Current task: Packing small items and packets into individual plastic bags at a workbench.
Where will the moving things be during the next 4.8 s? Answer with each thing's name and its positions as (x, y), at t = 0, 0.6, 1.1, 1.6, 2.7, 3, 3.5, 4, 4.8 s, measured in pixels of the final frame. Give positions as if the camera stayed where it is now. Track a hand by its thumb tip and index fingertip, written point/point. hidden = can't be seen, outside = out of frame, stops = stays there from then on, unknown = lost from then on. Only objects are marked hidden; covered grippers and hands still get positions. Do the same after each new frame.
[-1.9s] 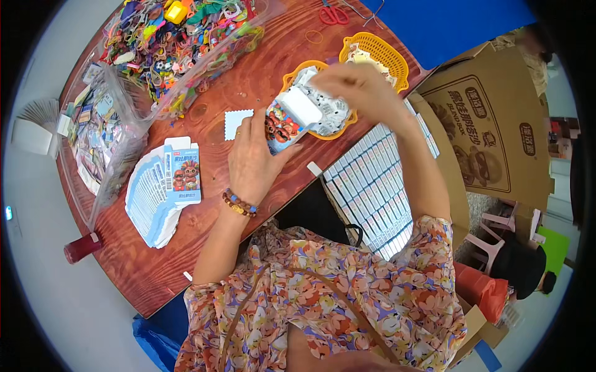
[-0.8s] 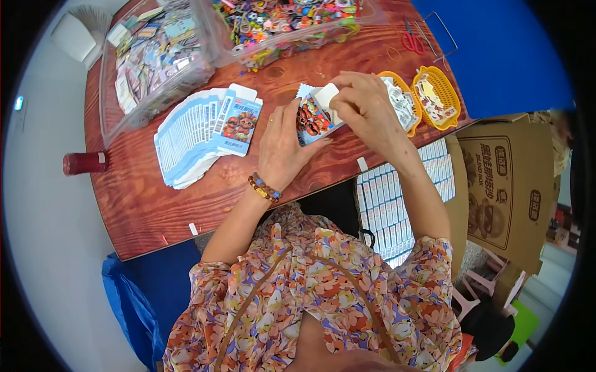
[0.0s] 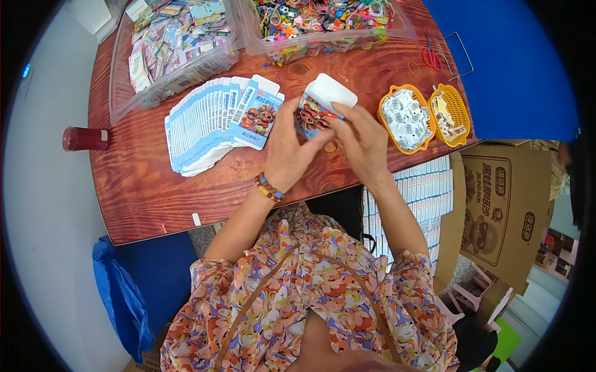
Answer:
blue cartoon-printed box: (322, 109) (313, 144) (311, 160) (315, 162) (322, 165) (324, 169) (339, 174) (422, 229) hidden
left hand: (326, 131)/(300, 98) (301, 143)/(302, 124) (303, 155)/(303, 134) (309, 156)/(297, 129) (315, 158)/(317, 137) (315, 159)/(323, 137) (328, 163)/(337, 148) (345, 191)/(356, 169) (266, 119)/(243, 85)
right hand: (334, 123)/(336, 104) (331, 133)/(324, 109) (332, 138)/(323, 134) (330, 144)/(321, 136) (342, 162)/(334, 144) (346, 162)/(339, 145) (356, 168)/(353, 148) (428, 223)/(427, 220) (439, 220)/(444, 214)

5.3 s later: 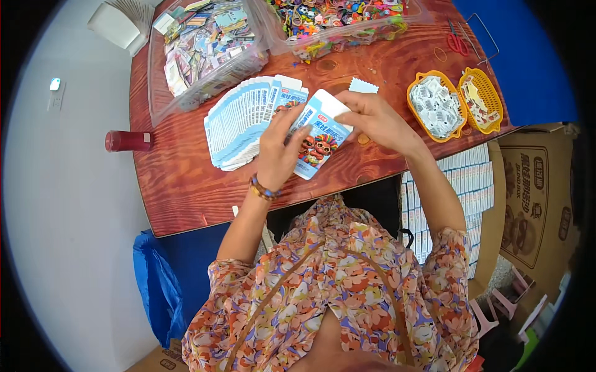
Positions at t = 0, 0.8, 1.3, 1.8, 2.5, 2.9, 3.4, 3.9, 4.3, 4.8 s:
blue cartoon-printed box: (319, 136) (324, 129) (328, 139) (336, 151) (338, 157) (340, 158) (322, 116) (315, 109) (313, 106) (313, 98)
light blue zigzag-edged cloth: (363, 88) (363, 88) (363, 88) (363, 88) (363, 88) (363, 88) (362, 93) (345, 73) (324, 97) hidden
left hand: (313, 135)/(304, 107) (323, 142)/(303, 112) (325, 145)/(314, 115) (330, 154)/(313, 119) (334, 156)/(326, 125) (330, 151)/(323, 126) (337, 142)/(300, 103) (325, 134)/(292, 103) (324, 128)/(292, 95) (319, 121)/(287, 86)
right hand: (343, 114)/(332, 101) (344, 120)/(339, 108) (344, 111)/(337, 111) (345, 121)/(335, 115) (355, 139)/(346, 120) (351, 137)/(342, 125) (355, 102)/(358, 87) (363, 74)/(364, 73) (346, 96)/(348, 96) (329, 87)/(331, 71)

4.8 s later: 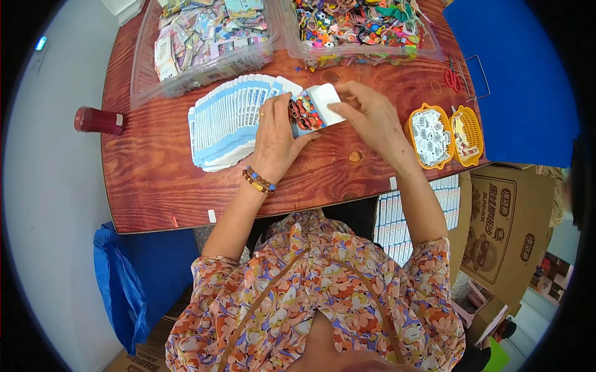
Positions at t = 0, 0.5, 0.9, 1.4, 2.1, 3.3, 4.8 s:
blue cartoon-printed box: (312, 110) (318, 100) (320, 90) (323, 95) (326, 96) (381, 148) (392, 144)
left hand: (313, 134)/(291, 93) (319, 128)/(296, 86) (320, 116)/(297, 77) (325, 121)/(306, 78) (324, 122)/(303, 81) (374, 173)/(368, 126) (382, 165)/(380, 122)
right hand: (336, 103)/(340, 87) (346, 33)/(345, 32) (353, 26)/(354, 27) (347, 91)/(343, 82) (344, 26)/(345, 22) (422, 138)/(427, 135) (457, 127)/(457, 128)

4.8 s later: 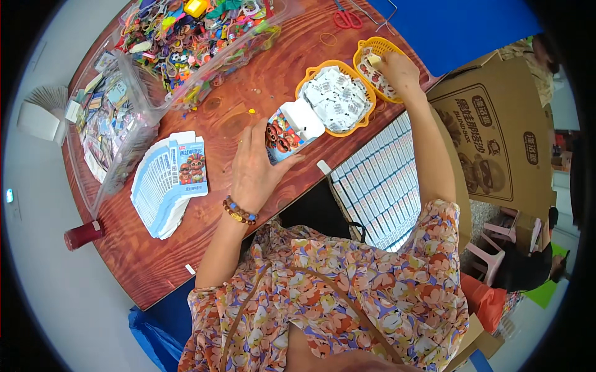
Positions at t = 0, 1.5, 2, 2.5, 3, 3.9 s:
blue cartoon-printed box: (292, 131) (265, 139) (241, 137) (234, 149) (233, 178) (245, 193)
small yellow-backed sticker: (375, 60) (313, 90) hidden hidden hidden hidden
left hand: (295, 157)/(264, 120) (274, 164)/(239, 133) (260, 158)/(218, 135) (236, 166)/(203, 141) (223, 180)/(217, 164) (233, 189)/(215, 169)
right hand: (376, 61)/(379, 61) (326, 83)/(322, 82) (265, 141)/(258, 125) (250, 151)/(244, 134) (239, 163)/(225, 145) (253, 171)/(241, 166)

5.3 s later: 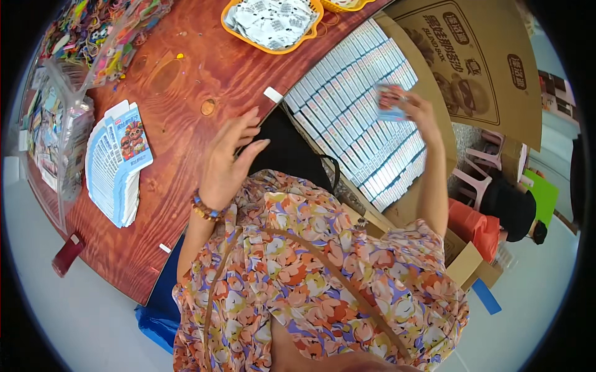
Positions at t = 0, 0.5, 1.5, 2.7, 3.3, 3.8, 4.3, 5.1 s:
blue cartoon-printed box: (131, 139) (131, 139) (130, 134) (142, 124) (171, 130) (171, 143) (182, 152) (193, 155)
left hand: (261, 143)/(255, 109) (145, 139)/(123, 130) (146, 147)/(111, 146) (168, 136)/(117, 129) (174, 135)/(144, 127) (179, 145)/(151, 128) (186, 151)/(155, 131) (186, 151)/(166, 126)
right hand: (395, 105)/(390, 97) (398, 115)/(396, 108) (132, 107)/(124, 94) (137, 103)/(143, 101) (176, 106)/(167, 100) (159, 99)/(159, 101) (168, 115)/(162, 116) (193, 124)/(171, 117)

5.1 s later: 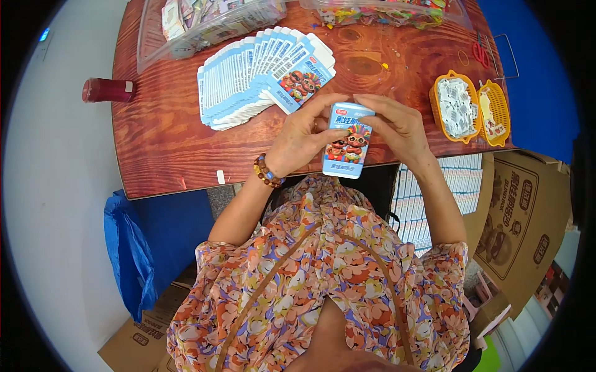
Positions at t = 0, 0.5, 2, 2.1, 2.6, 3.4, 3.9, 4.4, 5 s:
blue cartoon-printed box: (347, 140) (340, 141) (246, 81) (243, 77) (245, 59) (308, 45) (313, 53) (318, 43) (324, 48)
lilac zigzag-edged cloth: hidden hidden hidden hidden outside (319, 34) hidden hidden hidden
left hand: (345, 133)/(344, 101) (337, 133)/(338, 105) (272, 102)/(228, 70) (267, 99)/(225, 68) (271, 81)/(228, 54) (317, 74)/(276, 29) (315, 80)/(288, 41) (322, 68)/(290, 28) (326, 74)/(296, 32)
right hand: (365, 122)/(358, 101) (364, 127)/(356, 109) (243, 10)/outside (241, 1)/outside outside (342, 43)/(339, 34) outside outside outside

